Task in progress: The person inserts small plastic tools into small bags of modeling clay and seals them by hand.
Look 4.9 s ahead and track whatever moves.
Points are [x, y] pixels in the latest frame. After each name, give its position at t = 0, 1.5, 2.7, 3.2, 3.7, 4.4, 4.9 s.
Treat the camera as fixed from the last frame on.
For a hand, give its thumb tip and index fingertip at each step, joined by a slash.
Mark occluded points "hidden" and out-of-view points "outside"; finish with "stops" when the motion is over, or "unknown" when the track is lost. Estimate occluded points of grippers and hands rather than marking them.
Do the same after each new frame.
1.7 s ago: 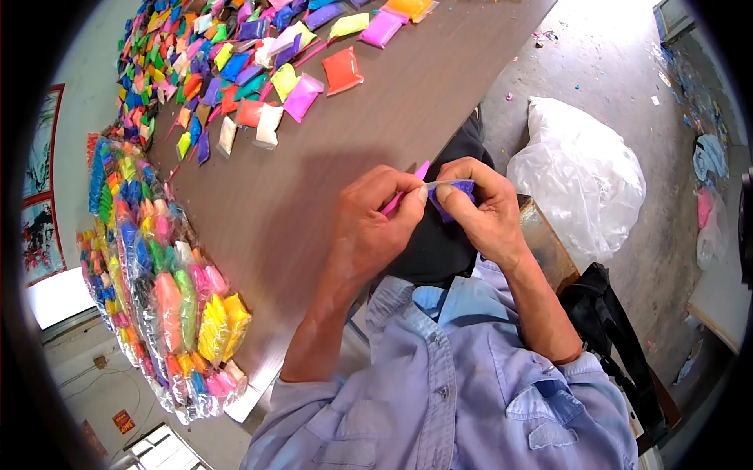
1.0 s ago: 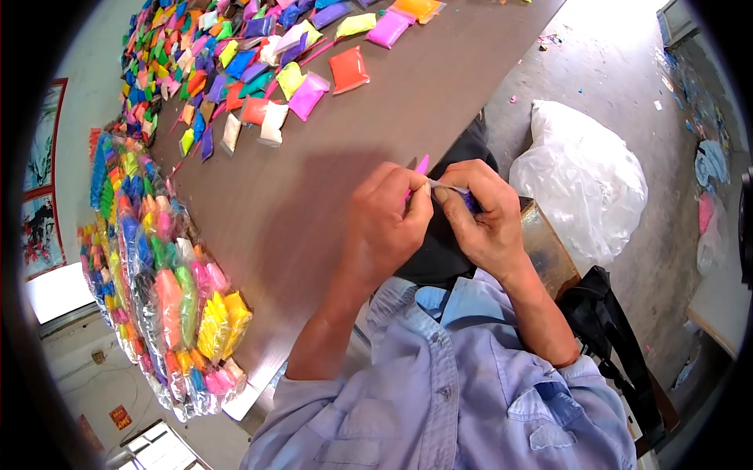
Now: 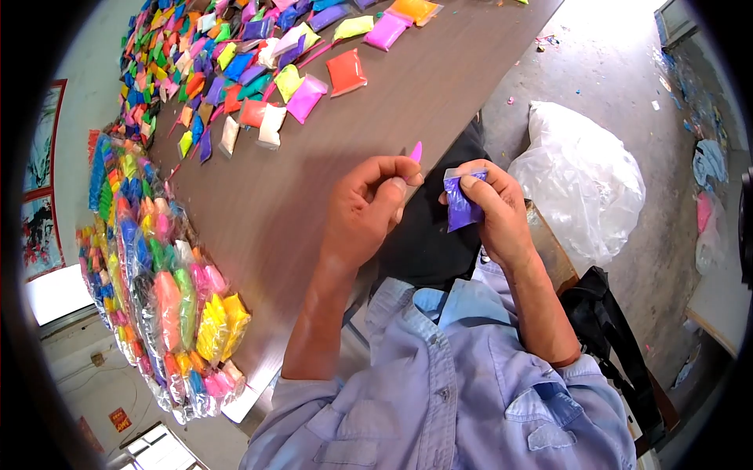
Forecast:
pink plastic clay tool: [414, 157] [303, 171] [389, 150] [369, 144] [350, 139] [341, 209] [334, 184]
small bag of purple clay: [464, 197] [385, 163] [391, 143] [403, 127] [380, 159] [348, 213] [348, 211]
left hand: [399, 183]/[413, 171] [297, 186]/[304, 187] [378, 161]/[377, 156] [387, 154]/[385, 156] [340, 148]/[338, 148] [326, 217]/[323, 217] [327, 188]/[323, 191]
right hand: [464, 178]/[449, 178] [376, 136]/[384, 131] [417, 171]/[404, 150] [418, 165]/[407, 151] [405, 180]/[392, 174] [373, 231]/[363, 229] [374, 231]/[365, 230]

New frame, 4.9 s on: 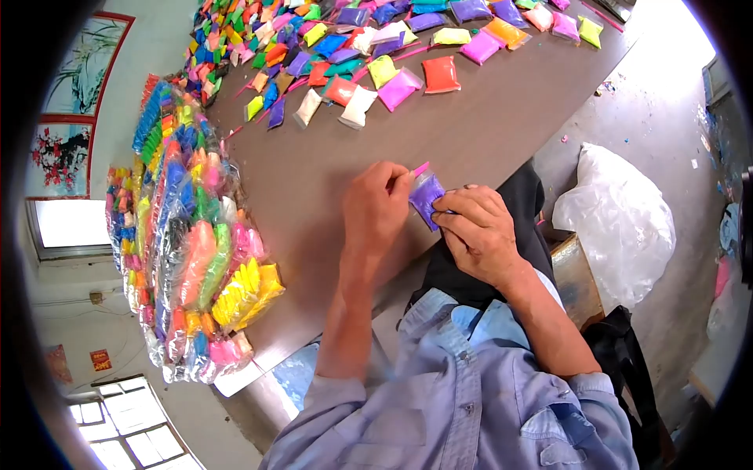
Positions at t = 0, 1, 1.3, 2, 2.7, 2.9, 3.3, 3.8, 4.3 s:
pink plastic clay tool: [416, 172] [396, 189] [414, 202] [415, 167] [419, 194] [435, 196] [407, 178] [432, 160] [409, 174]
left hand: [410, 174]/[404, 176] [388, 195]/[382, 197] [405, 206]/[400, 209] [404, 166]/[398, 168] [405, 202]/[400, 204] [427, 201]/[422, 201] [399, 182]/[394, 185] [421, 159]/[415, 162] [401, 176]/[396, 181]
right hand: [448, 223]/[442, 219] [448, 222]/[443, 219] [448, 222]/[443, 219] [435, 239]/[436, 218] [452, 195]/[456, 183] [455, 203]/[455, 190] [451, 207]/[447, 190] stops

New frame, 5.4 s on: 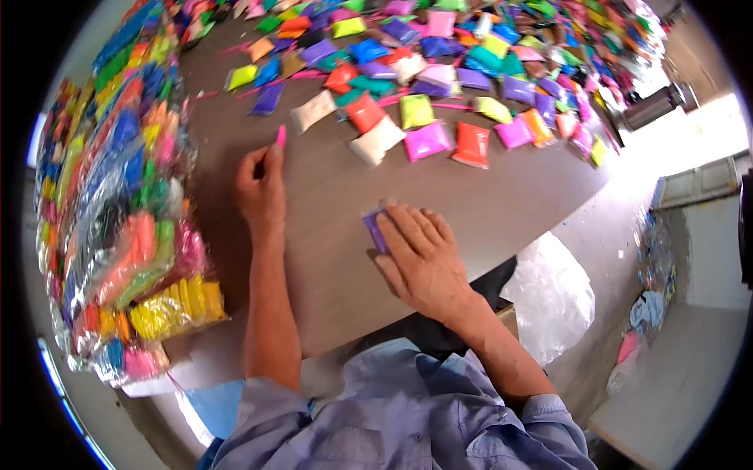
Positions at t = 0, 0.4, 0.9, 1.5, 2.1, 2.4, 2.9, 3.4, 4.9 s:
pink plastic clay tool: [280, 139] [282, 136] [271, 138] [256, 137] [256, 138] [287, 139] [475, 206] [470, 199] [476, 204]
small bag of purple clay: [380, 229] [347, 213] [314, 217] stops
small bag of purple clay: [267, 100] [267, 100] [267, 100] [264, 96] [443, 178] [479, 223] [474, 227] [474, 221] [471, 234]
left hand: [271, 148]/[271, 152] [275, 145]/[279, 151] [268, 145]/[270, 151] [250, 148]/[254, 153] [251, 145]/[256, 151] [278, 151]/[280, 154] [470, 209]/[464, 205] [461, 203]/[457, 200] [471, 212]/[467, 209]
right hand: [379, 258]/[383, 219] [375, 235]/[371, 190] [327, 247]/[315, 212] [267, 113]/[261, 102] [463, 158]/[467, 157] [502, 210]/[500, 204] [494, 207]/[494, 194] [473, 237]/[484, 221] [488, 250]/[488, 240]

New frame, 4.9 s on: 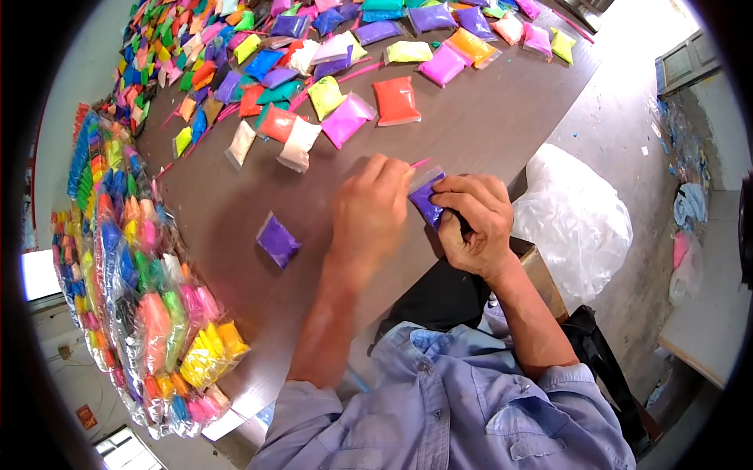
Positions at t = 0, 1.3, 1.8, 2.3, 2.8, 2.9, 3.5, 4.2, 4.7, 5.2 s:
pink plastic clay tool: [416, 166] [436, 177] [435, 174] [433, 174] [435, 183] [424, 171] [424, 179] [423, 181] [425, 167] [420, 184]
left hand: [414, 177]/[408, 175] [419, 188]/[430, 174] [417, 189]/[428, 176] [416, 194]/[425, 178] [412, 194]/[423, 180] [407, 189]/[415, 176] [408, 192]/[413, 183] [406, 194]/[414, 179] [412, 187]/[417, 177] [408, 197]/[412, 187]

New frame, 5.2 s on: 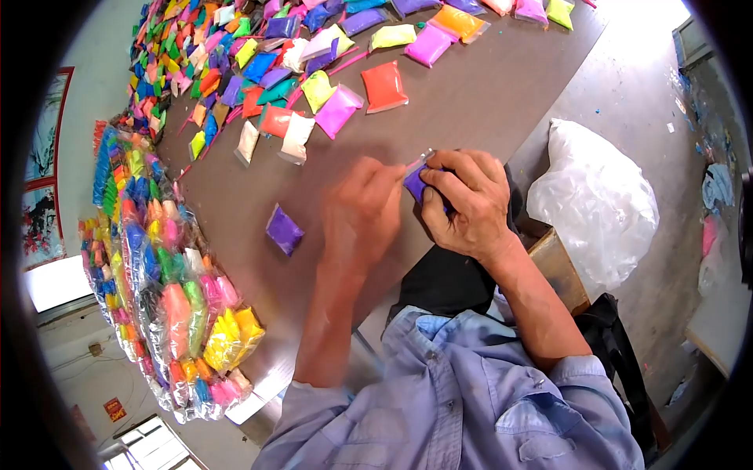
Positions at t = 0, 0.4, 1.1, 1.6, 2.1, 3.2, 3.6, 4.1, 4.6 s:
pink plastic clay tool: [408, 168] [399, 183] [399, 183] [420, 190] hidden [419, 199] [411, 194] [398, 188] [399, 175]
small bag of purple clay: [418, 180] [416, 180] [416, 182] [426, 186] [435, 191] [430, 191] stops
left hand: [398, 181]/[400, 171] [383, 195]/[386, 184] [385, 195]/[387, 187] [409, 203]/[409, 196] [414, 180]/[412, 177] [406, 206]/[405, 199] [395, 199]/[392, 196] [393, 198]/[390, 194] [391, 184]/[388, 185]
right hand: [434, 188]/[431, 179] [435, 187]/[430, 179] [433, 188]/[429, 179] [438, 221]/[441, 209] stops

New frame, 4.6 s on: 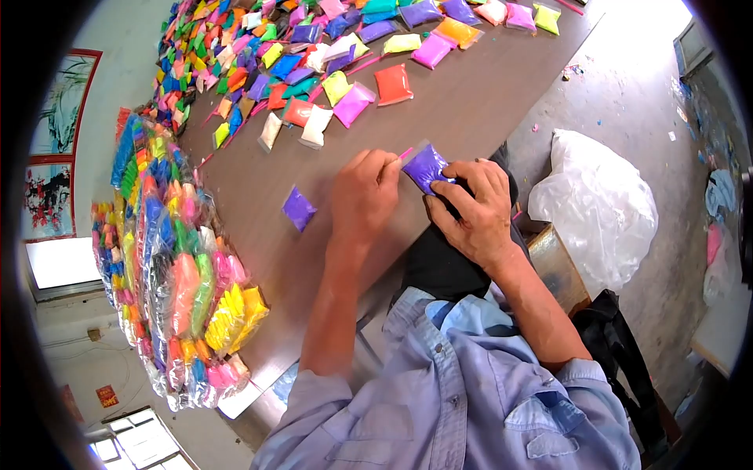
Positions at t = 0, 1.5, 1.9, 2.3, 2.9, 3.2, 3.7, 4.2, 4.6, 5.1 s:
pink plastic clay tool: [404, 155] [423, 173] [429, 167] [428, 166] [432, 173] [426, 166] [429, 170] [428, 195] [428, 191] [414, 186]
small bag of purple clay: [426, 168] [439, 196] [441, 197] [440, 198] [443, 200] [440, 198] [442, 197] [441, 190] stops
left hand: [396, 163]/[394, 164] [414, 179]/[412, 179] [420, 172]/[417, 173] [421, 174]/[416, 176] [424, 179]/[417, 180] [420, 175]/[417, 176] [421, 179]/[418, 180] [414, 200]/[412, 201] [417, 198]/[415, 198] [412, 195]/[411, 195]
right hand: [436, 197]/[440, 186] [453, 195]/[460, 203] [454, 195]/[461, 203] [454, 194]/[461, 205] [453, 196]/[461, 207] [454, 196]/[461, 206] [455, 195]/[461, 206] [458, 191]/[461, 202] [459, 190]/[461, 201] [463, 185]/[462, 199]

